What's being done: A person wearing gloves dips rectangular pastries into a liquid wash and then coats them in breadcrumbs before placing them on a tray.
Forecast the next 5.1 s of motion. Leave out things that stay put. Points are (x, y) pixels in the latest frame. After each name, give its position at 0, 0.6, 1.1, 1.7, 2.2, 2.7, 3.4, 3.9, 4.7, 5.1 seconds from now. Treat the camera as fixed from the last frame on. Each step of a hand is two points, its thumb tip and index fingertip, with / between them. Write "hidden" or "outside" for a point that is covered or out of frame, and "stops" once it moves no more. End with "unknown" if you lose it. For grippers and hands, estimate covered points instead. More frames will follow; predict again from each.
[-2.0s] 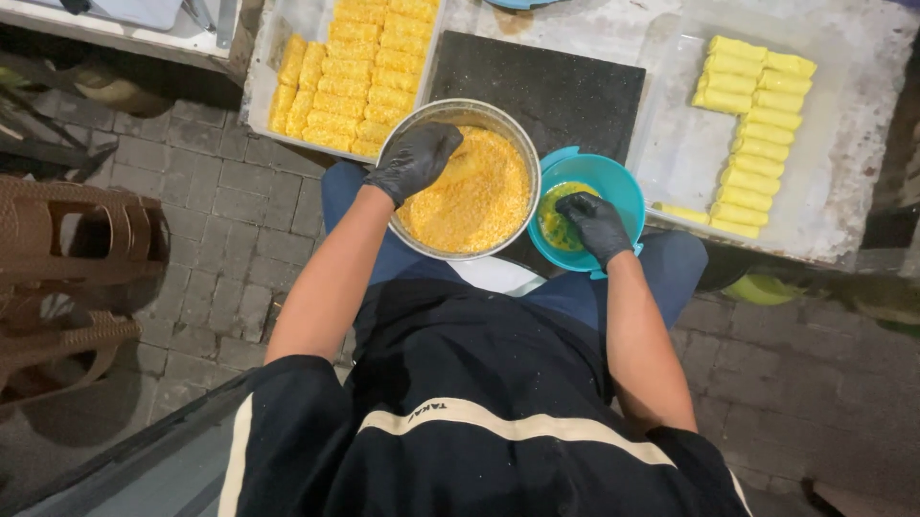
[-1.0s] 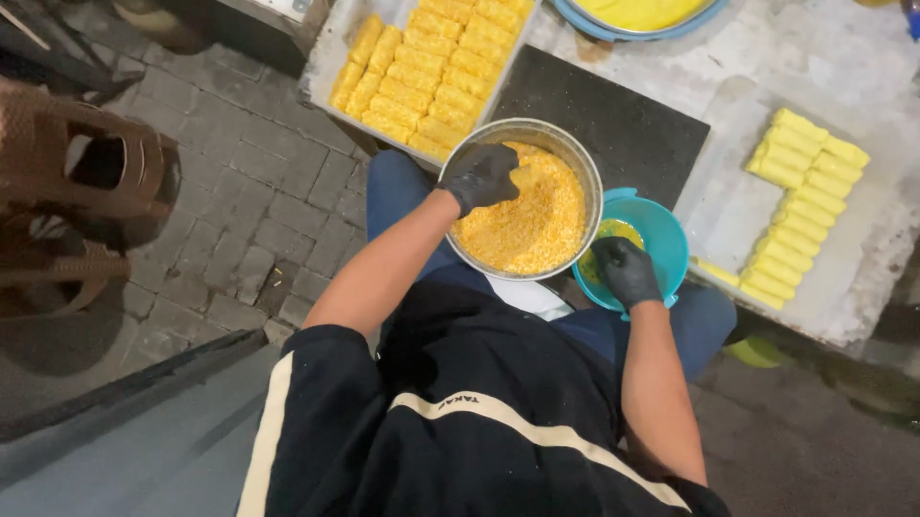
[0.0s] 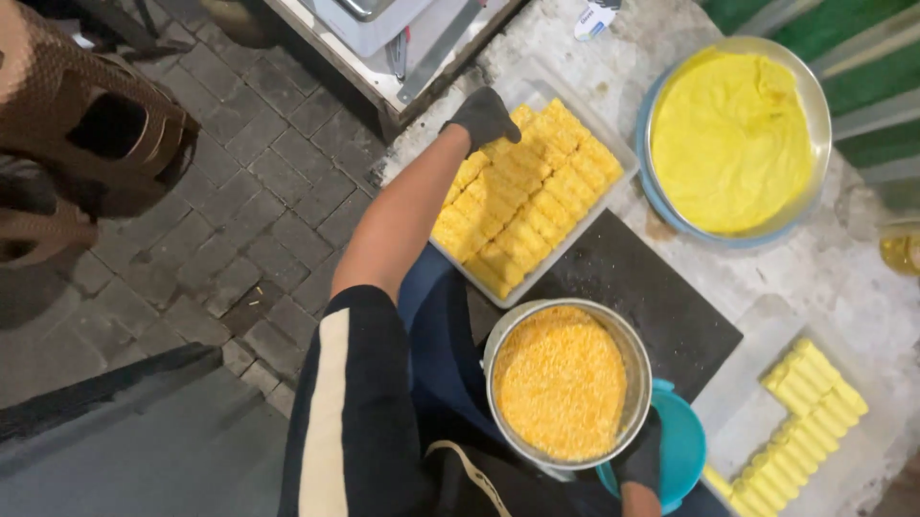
yellow pastry roll: (786, 393) (786, 393) (786, 393) (786, 393) (786, 393) (786, 393) (749, 396) (714, 421) (639, 402) (625, 406)
left hand: (518, 137)/(502, 124) (504, 115)/(508, 120) (519, 125)/(508, 112) (463, 126)/(458, 122) (569, 346)/(571, 340) (576, 397)/(580, 383) (582, 395)/(587, 393) (572, 390)/(572, 390) stops
right hand: (607, 418)/(606, 414) (610, 439)/(607, 433) (607, 387)/(599, 383) (639, 380)/(623, 372) (618, 422)/(623, 403) (769, 403)/(785, 391) (735, 396)/(741, 375) (705, 420)/(712, 407) (627, 411)/(644, 392) (620, 411)/(629, 399)

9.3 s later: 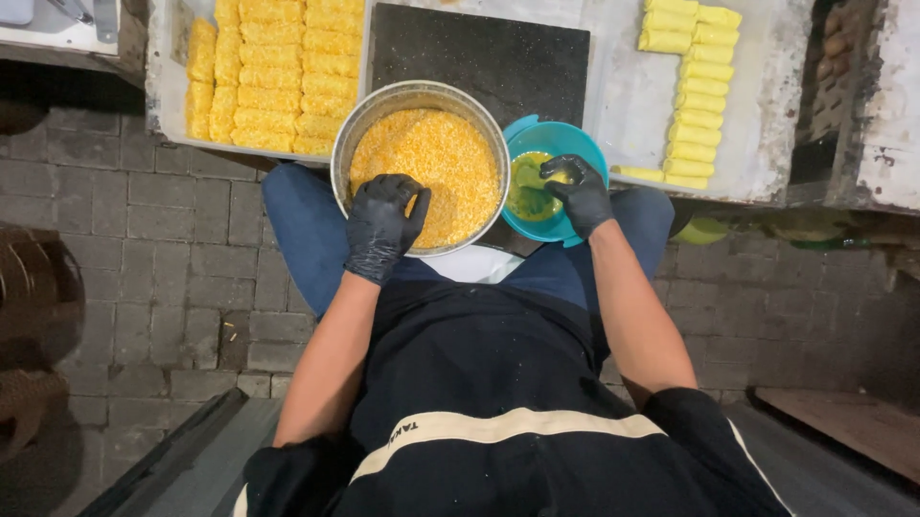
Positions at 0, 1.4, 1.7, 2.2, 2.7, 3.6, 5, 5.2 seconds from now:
yellow pastry roll: (558, 175) (532, 190) (527, 184) (544, 186) (571, 167) (496, 150) (422, 161) (426, 153)
left hand: (425, 191)/(418, 192) (426, 192)/(420, 192) (427, 193)/(422, 191) (427, 193)/(421, 192) (424, 192)/(418, 193) (383, 179)/(386, 160) (438, 213)/(393, 178) (447, 182)/(413, 163)
right hand: (541, 184)/(551, 161) (559, 188)/(556, 162) (525, 200)/(528, 171) (536, 183)/(545, 161) (558, 174)/(556, 153) (470, 176)/(481, 133) (527, 174)/(523, 162) (525, 181)/(522, 166)

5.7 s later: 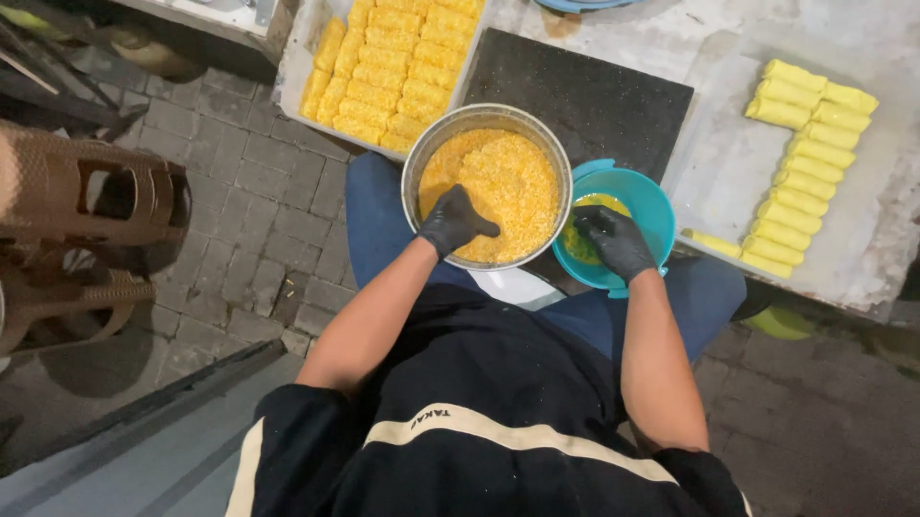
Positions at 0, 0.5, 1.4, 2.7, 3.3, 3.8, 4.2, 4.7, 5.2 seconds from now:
yellow pastry roll: hidden hidden hidden hidden (480, 170) (488, 173) (486, 168) (455, 122) outside
left hand: (503, 242)/(465, 209) (505, 230)/(449, 176) (502, 218)/(517, 156) (529, 187)/(497, 163) (486, 188)/(473, 154) (491, 180)/(482, 151) (497, 198)/(483, 171) (453, 138)/(444, 131) outside
right hand: (582, 226)/(576, 215) (584, 229)/(578, 217) (580, 232)/(577, 221) (579, 235)/(577, 223) (578, 233)/(575, 221) (577, 235)/(572, 221) (584, 225)/(578, 211) (585, 230)/(595, 208) (575, 224)/(586, 204)

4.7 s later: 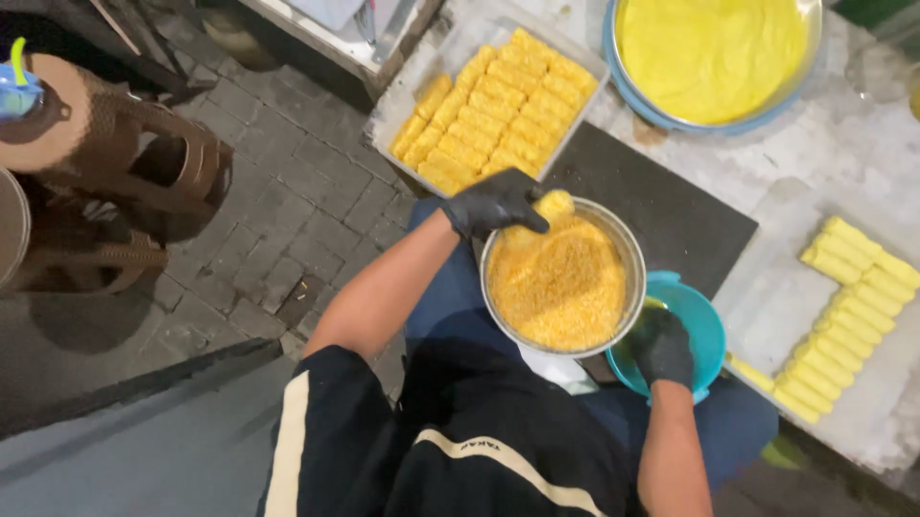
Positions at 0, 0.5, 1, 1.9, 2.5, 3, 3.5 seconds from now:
yellow pastry roll: (549, 208) (477, 36) hidden hidden (497, 60) stops
left hand: (545, 223)/(534, 211) (470, 43)/(468, 48) (477, 51)/(478, 46) (482, 38)/(495, 30) (582, 295)/(573, 280) (569, 296)/(572, 283) (567, 290)/(565, 282)
right hand: (631, 326)/(644, 308) (627, 322)/(640, 305) (629, 329)/(644, 300) (629, 330)/(643, 305) (620, 319)/(639, 303) (736, 304)/(745, 301) (805, 281)/(832, 253)

